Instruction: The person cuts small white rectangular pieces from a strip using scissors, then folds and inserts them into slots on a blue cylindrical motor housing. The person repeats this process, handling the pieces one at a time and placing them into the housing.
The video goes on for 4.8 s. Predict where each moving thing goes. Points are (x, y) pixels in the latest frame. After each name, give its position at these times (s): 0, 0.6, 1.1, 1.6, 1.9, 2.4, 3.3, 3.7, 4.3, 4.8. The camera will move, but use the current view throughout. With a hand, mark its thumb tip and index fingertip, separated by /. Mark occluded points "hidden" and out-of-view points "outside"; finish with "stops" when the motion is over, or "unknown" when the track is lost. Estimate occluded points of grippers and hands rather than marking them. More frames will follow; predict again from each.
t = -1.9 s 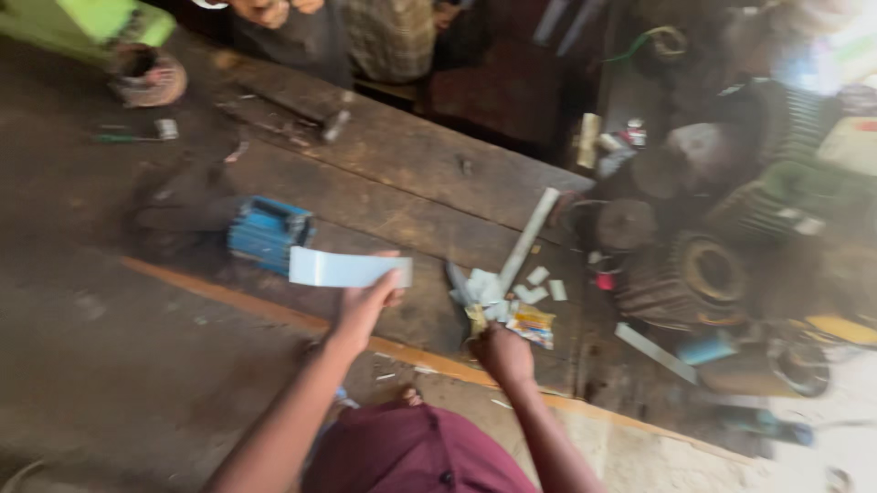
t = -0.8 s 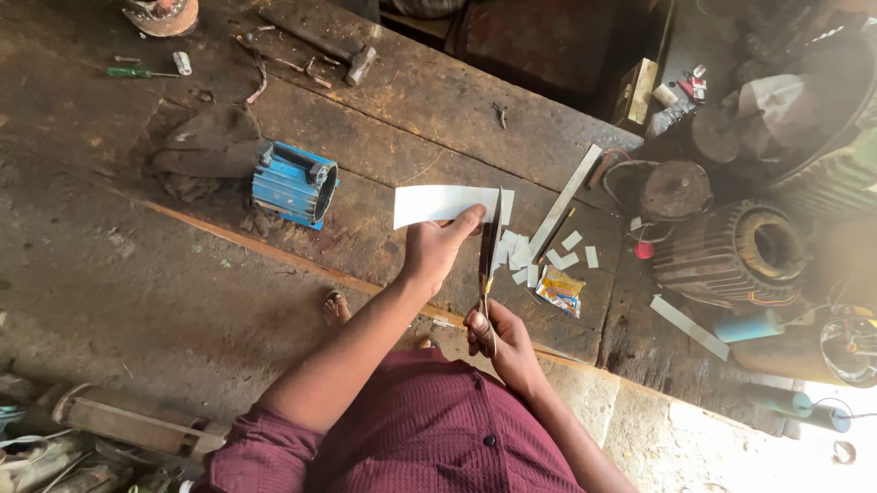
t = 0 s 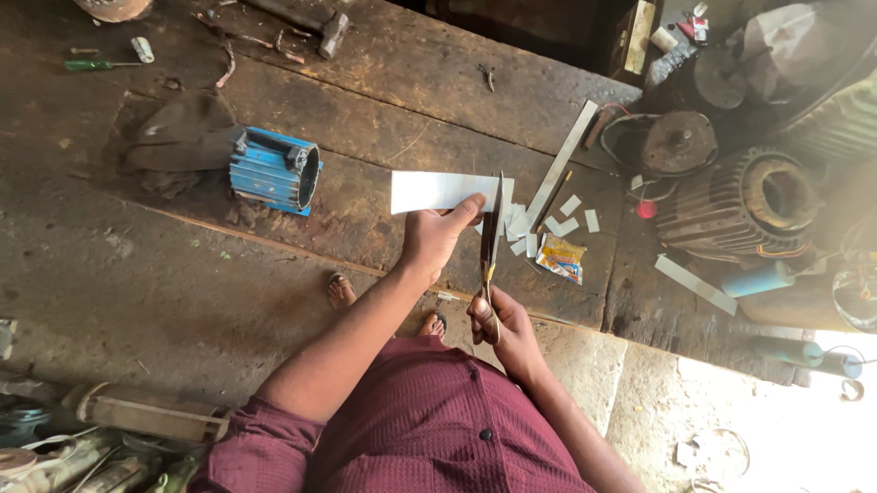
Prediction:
brass-handled scissors: (489, 263) (500, 258) (496, 270) (496, 256) (496, 256) (507, 259) (483, 262) (484, 260) (492, 248) (492, 263)
wide white paper strip: (451, 192) (463, 181) (467, 184) (468, 176) (468, 170) (454, 179) (457, 182) (458, 178) (467, 187) (477, 180)
left hand: (478, 200)/(479, 195) (481, 197)/(483, 201) (488, 194)/(485, 186) (491, 185)/(491, 176) (494, 184)/(491, 175) (466, 188)/(478, 194) (480, 190)/(480, 187) (482, 189)/(482, 182) (474, 189)/(471, 186) (483, 180)/(479, 178)
right hand: (478, 303)/(474, 314) (492, 276)/(485, 297) (488, 311)/(477, 317) (478, 299)/(477, 308) (477, 293)/(480, 306) (493, 288)/(486, 306) (469, 302)/(466, 308) (466, 299)/(474, 313) (479, 276)/(478, 296) (485, 302)/(475, 312)

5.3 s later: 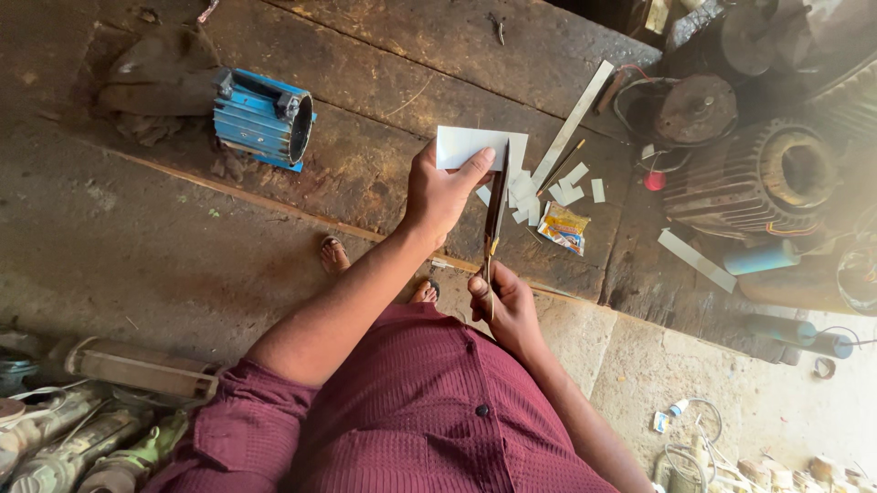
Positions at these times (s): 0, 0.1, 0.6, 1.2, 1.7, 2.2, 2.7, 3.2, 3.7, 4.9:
brass-handled scissors: (492, 238) (493, 239) (505, 231) (493, 237) (494, 236) (499, 233) (510, 237) (489, 239) stops
left hand: (487, 153)/(484, 145) (488, 153)/(485, 144) (472, 151)/(481, 155) (493, 151)/(490, 142) (491, 151)/(490, 142) (494, 158)/(492, 146) (471, 146)/(479, 139) (486, 153)/(476, 106) (483, 153)/(477, 109) (477, 158)/(474, 120)
right hand: (474, 281)/(476, 292) (475, 280)/(477, 292) (489, 266)/(483, 281) (482, 284)/(471, 285) (486, 284)/(472, 286) (484, 274)/(478, 285) (493, 277)/(482, 284) (475, 289)/(467, 289) stops

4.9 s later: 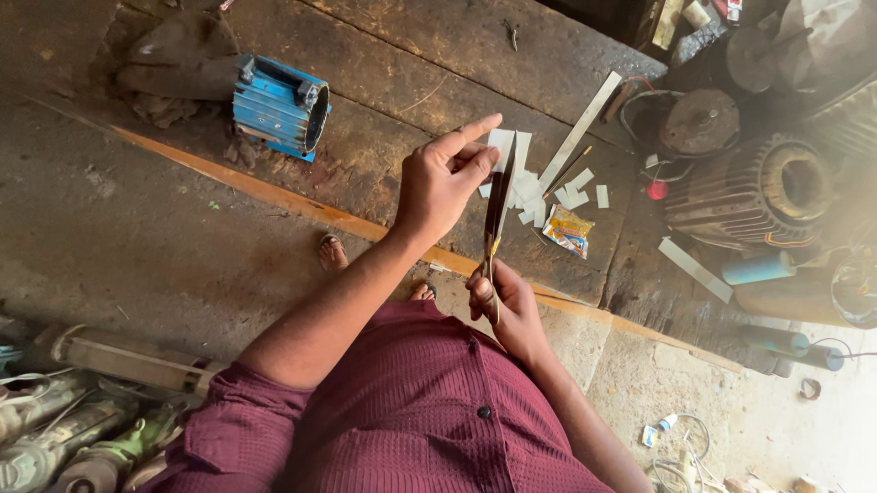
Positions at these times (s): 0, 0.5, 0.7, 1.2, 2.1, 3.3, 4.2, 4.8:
brass-handled scissors: (493, 238) (496, 239) (500, 226) (519, 236) (502, 248) (513, 301) (519, 264) (502, 243)
wide white paper strip: (508, 149) (509, 152) (506, 157) (485, 156) (509, 167) (488, 195) hidden hidden
left hand: (495, 155)/(495, 118) (496, 156)/(500, 120) (497, 164)/(501, 133) (479, 158)/(495, 142) (501, 168)/(507, 142) (487, 189)/(482, 178) (495, 212)/(499, 185) (344, 236)/(342, 217)
right hand: (478, 283)/(471, 288) (475, 283)/(480, 294) (482, 266)/(480, 280) (502, 276)/(500, 289) (492, 304)/(480, 300) (504, 334)/(528, 349) (520, 293)/(537, 291) (571, 211)/(590, 207)

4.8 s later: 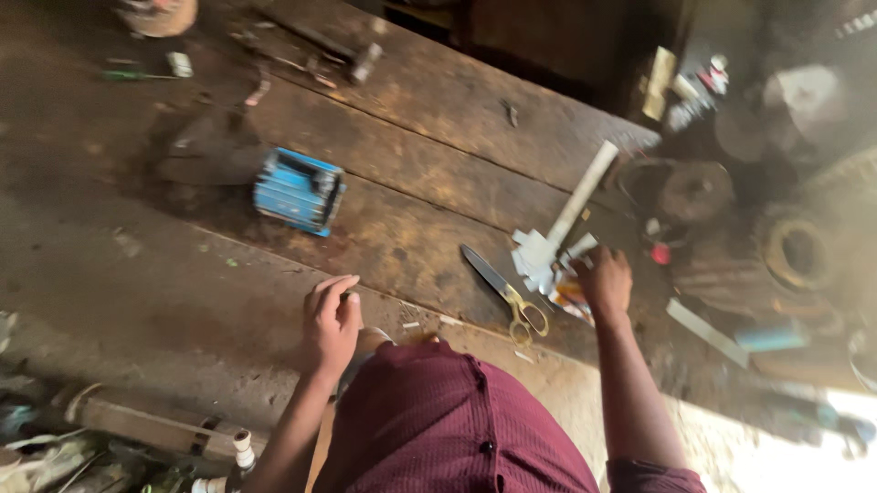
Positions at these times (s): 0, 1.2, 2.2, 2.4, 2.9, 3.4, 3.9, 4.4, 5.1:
brass-handled scissors: (508, 293) (527, 252) (542, 269) stops
blue finned motor housing: (299, 192) (392, 222) (399, 218) (405, 225) (399, 245) stops
small white paper piece: hidden hidden (510, 328) (510, 332) (482, 332) (479, 335) (478, 323) (479, 321) (486, 321)
left hand: (356, 292)/(354, 274) (409, 252)/(365, 199) (438, 200)/(402, 168) (433, 246)/(443, 205) (478, 339)/(477, 330) (475, 334)/(475, 327) (472, 322)/(473, 315) (477, 319)/(479, 312) (479, 322)/(475, 315)
right hand: (574, 261)/(592, 256) (520, 266)/(520, 256) (522, 326)/(520, 313) (523, 332)/(525, 314) (492, 333)/(492, 325) (484, 349)/(489, 340) (484, 338)/(487, 326) (486, 318)/(494, 315) (489, 325)/(491, 318)

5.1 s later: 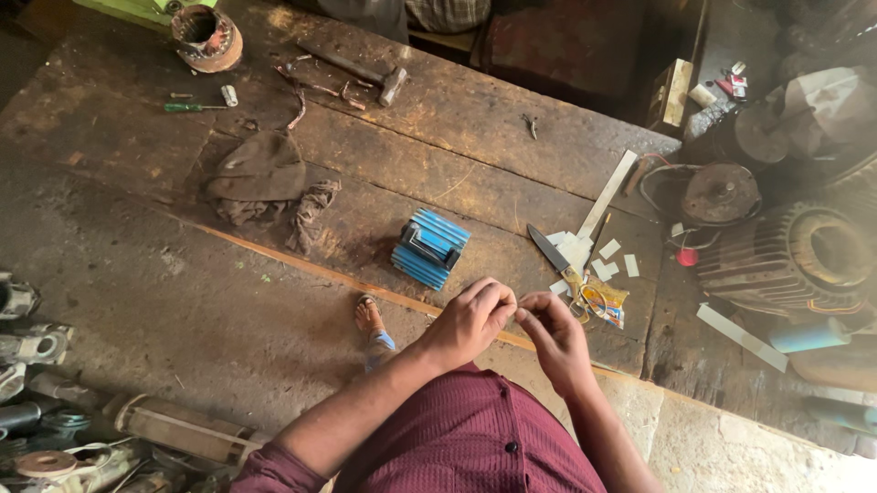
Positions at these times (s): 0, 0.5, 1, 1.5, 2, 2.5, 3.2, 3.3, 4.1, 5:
brass-handled scissors: (565, 271) (565, 271) (565, 271) (565, 271) (565, 271) (565, 271) (565, 271) (565, 271) (556, 268) (518, 258)
small white paper piece: (517, 310) (516, 312) (495, 298) (500, 303) (508, 309) (510, 312) (512, 315) (518, 315) (481, 266) (488, 258)
left hand: (511, 309)/(507, 303) (509, 311)/(503, 306) (492, 295)/(510, 276) (499, 292)/(507, 287) (502, 311)/(502, 302) (503, 310)/(505, 304) (511, 307)/(508, 304) (514, 308)/(510, 306) (481, 290)/(484, 279) (474, 282)/(491, 268)
right hand: (520, 315)/(522, 308) (528, 306)/(526, 296) (505, 312)/(516, 281) (518, 310)/(517, 300) (516, 318)/(518, 306) (512, 324)/(517, 317) (523, 317)/(526, 312) (522, 317)/(522, 314) (564, 296)/(556, 283) (514, 262)/(523, 252)

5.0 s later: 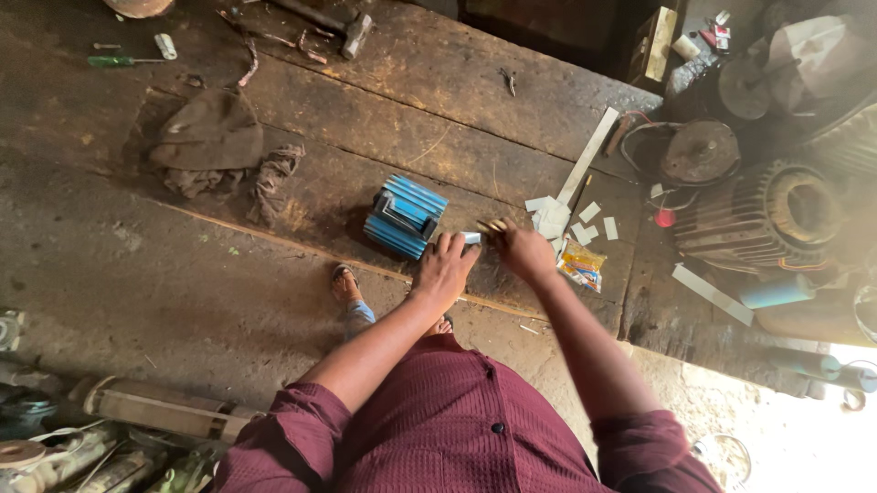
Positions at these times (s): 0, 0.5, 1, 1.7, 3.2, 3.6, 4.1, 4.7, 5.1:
brass-handled scissors: (502, 236) (507, 240) (531, 277) (525, 271) (511, 252) (535, 256) stops
small white paper piece: (471, 238) (475, 248) (496, 256) (495, 237) hidden (464, 256) hidden hidden hidden
left hand: (457, 263)/(474, 248) (468, 257)/(478, 249) (494, 270)/(485, 256) (489, 228)/(484, 228) (469, 249)/(477, 242) (457, 255)/(460, 252) (403, 229)/(405, 199) stops
right hand: (497, 240)/(506, 229) (497, 239)/(498, 244) (502, 259)/(501, 256) (503, 249)/(512, 248) (504, 262)/(515, 240) (469, 272)/(474, 252) (441, 235)/(443, 222) stops

